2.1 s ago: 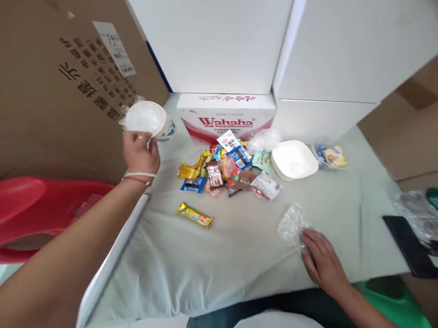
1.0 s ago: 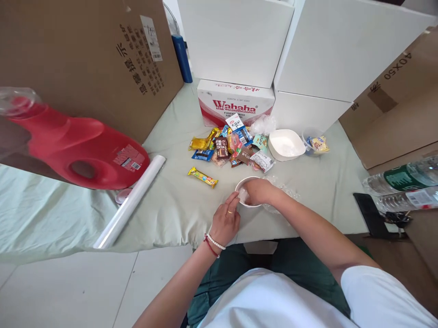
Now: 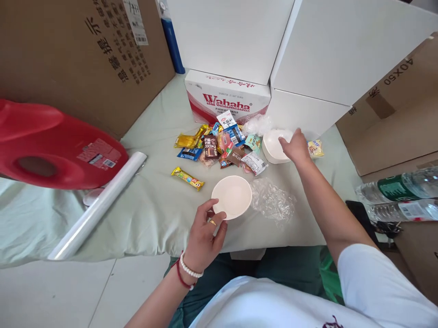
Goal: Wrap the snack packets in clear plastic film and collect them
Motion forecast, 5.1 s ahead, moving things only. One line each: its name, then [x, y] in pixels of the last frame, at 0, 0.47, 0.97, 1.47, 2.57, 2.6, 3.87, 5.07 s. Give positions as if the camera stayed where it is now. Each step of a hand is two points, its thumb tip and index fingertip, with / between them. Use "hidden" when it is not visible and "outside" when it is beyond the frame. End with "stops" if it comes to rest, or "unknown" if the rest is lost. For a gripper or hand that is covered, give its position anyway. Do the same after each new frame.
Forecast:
white paper cup with blue print: [231, 198] [289, 206] [373, 169] hidden hidden hidden hidden hidden
clear plastic film sheet: [274, 200] [274, 200] [274, 200] [274, 200] [279, 201] [280, 203] [259, 223] [241, 209]
left hand: [223, 220]/[229, 217] [292, 186]/[295, 172] [293, 195]/[298, 195] [257, 213]/[260, 213] [256, 213]/[257, 217] [257, 212]/[257, 216] [250, 208]/[241, 221] [247, 218]/[242, 216]

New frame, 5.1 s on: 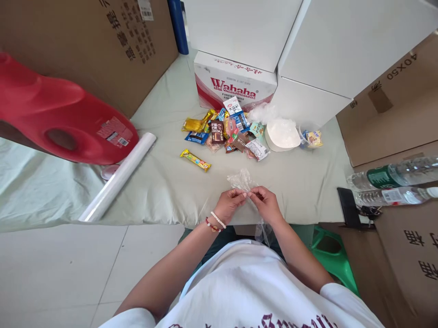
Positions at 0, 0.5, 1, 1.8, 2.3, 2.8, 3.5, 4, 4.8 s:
clear plastic film sheet: [245, 187] [246, 186] [240, 191] [245, 198] [245, 198] [245, 198] [243, 189] [242, 184] [248, 191]
white and brown snack packet: [257, 149] [257, 149] [257, 149] [257, 149] [254, 166] [244, 190] [244, 190] [239, 189] [244, 190]
left hand: [250, 194]/[244, 194] [221, 181]/[215, 182] [210, 174]/[214, 171] [224, 203]/[226, 184] [225, 204]/[226, 184] [202, 237]/[225, 222] [223, 188]/[219, 195] [222, 173]/[220, 178] [234, 192]/[244, 187]
right hand: [248, 193]/[249, 197] [273, 181]/[275, 185] [271, 181]/[271, 185] [264, 160]/[270, 149] [260, 176]/[257, 158] [267, 219]/[258, 204] [263, 185]/[264, 192] [241, 195]/[237, 186] [254, 168]/[249, 164]

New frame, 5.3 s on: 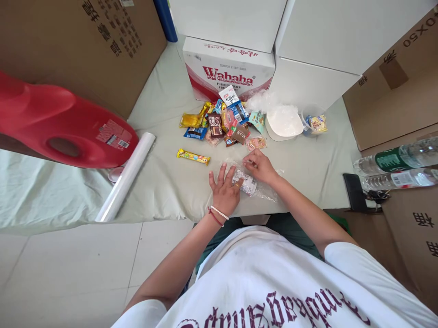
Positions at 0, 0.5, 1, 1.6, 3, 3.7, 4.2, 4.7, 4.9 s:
clear plastic film sheet: [250, 183] [242, 180] [253, 185] [255, 186] [253, 187] [236, 176] [316, 129] [305, 121] [307, 120]
white and brown snack packet: [247, 183] [236, 179] [242, 180] [248, 182] [249, 184] [236, 176] [316, 129] [305, 121] [307, 120]
left hand: [238, 186]/[244, 181] [215, 182]/[215, 175] [236, 183]/[241, 181] [247, 188]/[246, 188] [250, 192]/[252, 186] [220, 198]/[227, 192] [222, 192]/[228, 189] stops
right hand: [245, 163]/[242, 163] [241, 186]/[231, 184] [243, 191]/[234, 189] [265, 175]/[258, 168] [264, 197]/[263, 196] [228, 184]/[233, 174] [320, 131]/[319, 122] [307, 112]/[312, 108] [318, 106]/[316, 106]

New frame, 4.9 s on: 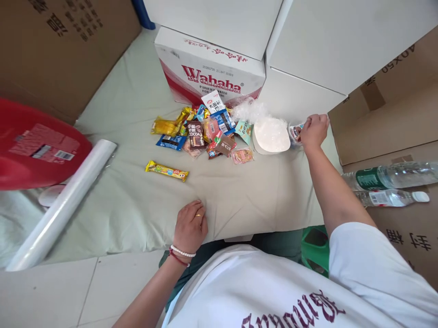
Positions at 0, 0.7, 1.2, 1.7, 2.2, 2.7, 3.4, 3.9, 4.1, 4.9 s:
clear plastic film sheet: hidden [292, 165] [253, 206] [248, 214] [246, 213] [238, 202] [249, 209] [242, 208] [240, 208] [251, 215]
left hand: [201, 215]/[209, 210] [199, 216]/[206, 212] [249, 208]/[245, 207] [248, 213]/[244, 208] [232, 202]/[229, 209] [208, 197]/[213, 209] [221, 199]/[234, 202] [219, 200]/[230, 202] [216, 202]/[218, 200] [226, 204]/[217, 201]
right hand: [307, 123]/[305, 122] [303, 170]/[307, 171] [245, 231]/[237, 231] [257, 207]/[256, 202] [270, 203]/[269, 203] [264, 207]/[266, 205] [281, 232]/[270, 203] [268, 222]/[260, 206] [271, 211]/[269, 211] [268, 218]/[266, 212]

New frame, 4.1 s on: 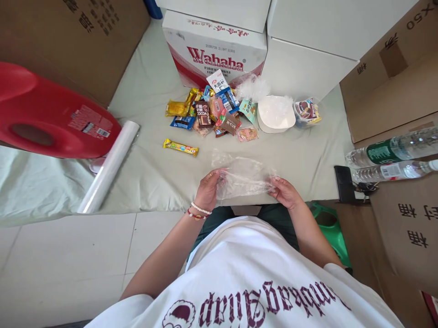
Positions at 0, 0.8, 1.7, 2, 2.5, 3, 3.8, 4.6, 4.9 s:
clear plastic film sheet: [244, 177] [256, 185] [360, 132] [254, 163] [254, 170] [243, 168] [246, 172] [239, 180] [227, 176]
long yellow snack bar: [181, 148] [181, 148] [181, 148] [181, 148] [181, 148] [166, 144] stops
left hand: [221, 169]/[224, 170] [230, 173]/[223, 172] [237, 162]/[233, 166] [209, 172]/[211, 176] [241, 167]/[235, 160] [204, 157]/[202, 151] [230, 161]/[228, 151] [235, 185]/[236, 167] [222, 186]/[222, 165]
right hand: [272, 180]/[271, 182] [269, 185]/[268, 182] [318, 147]/[309, 154] [231, 180]/[229, 177] [233, 195]/[229, 182] [229, 200]/[223, 185] [224, 208]/[219, 197] [241, 184]/[236, 173] [248, 165]/[245, 157]

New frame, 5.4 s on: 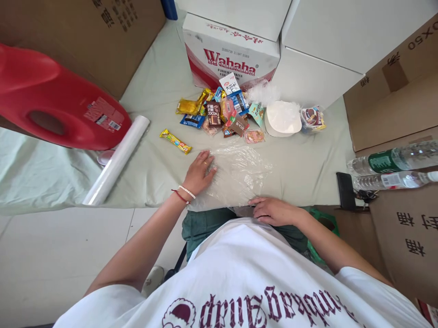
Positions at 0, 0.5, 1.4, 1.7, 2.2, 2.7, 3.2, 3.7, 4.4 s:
clear plastic film sheet: [236, 175] [236, 175] [254, 180] stops
left hand: [215, 168]/[215, 157] [207, 174]/[205, 160] [229, 171]/[230, 158] [236, 181]/[239, 169] [236, 186]/[237, 166] [235, 185]/[236, 163] [219, 172]/[221, 157] [236, 171]/[236, 160] [234, 179]/[231, 161]
right hand: [256, 220]/[253, 225] [234, 191]/[225, 188] [277, 191]/[277, 182] [270, 192]/[265, 185] [272, 185]/[267, 175] [281, 201]/[273, 200] [234, 203]/[224, 201] [237, 207]/[226, 203] [228, 111]/[220, 95]

